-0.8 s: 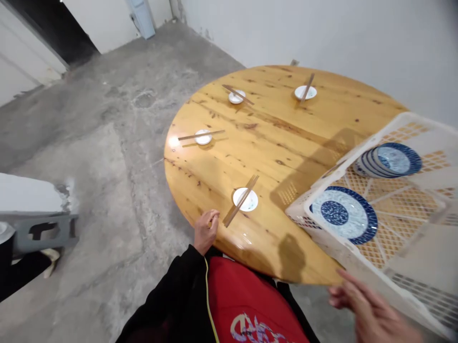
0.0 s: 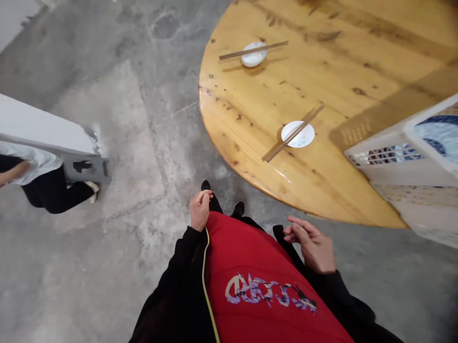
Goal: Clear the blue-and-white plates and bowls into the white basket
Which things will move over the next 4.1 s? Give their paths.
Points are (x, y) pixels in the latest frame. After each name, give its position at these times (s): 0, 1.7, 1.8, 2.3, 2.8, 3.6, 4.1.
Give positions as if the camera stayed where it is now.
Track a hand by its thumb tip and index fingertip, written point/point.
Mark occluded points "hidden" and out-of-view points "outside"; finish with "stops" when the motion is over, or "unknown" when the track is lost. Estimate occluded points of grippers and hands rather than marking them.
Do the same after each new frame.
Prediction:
left hand: (206, 193)/(212, 192) (142, 50)/(148, 61) (149, 36)/(155, 50) outside outside outside outside
right hand: (292, 219)/(288, 218) (156, 38)/(158, 42) (162, 26)/(165, 33) outside outside outside outside

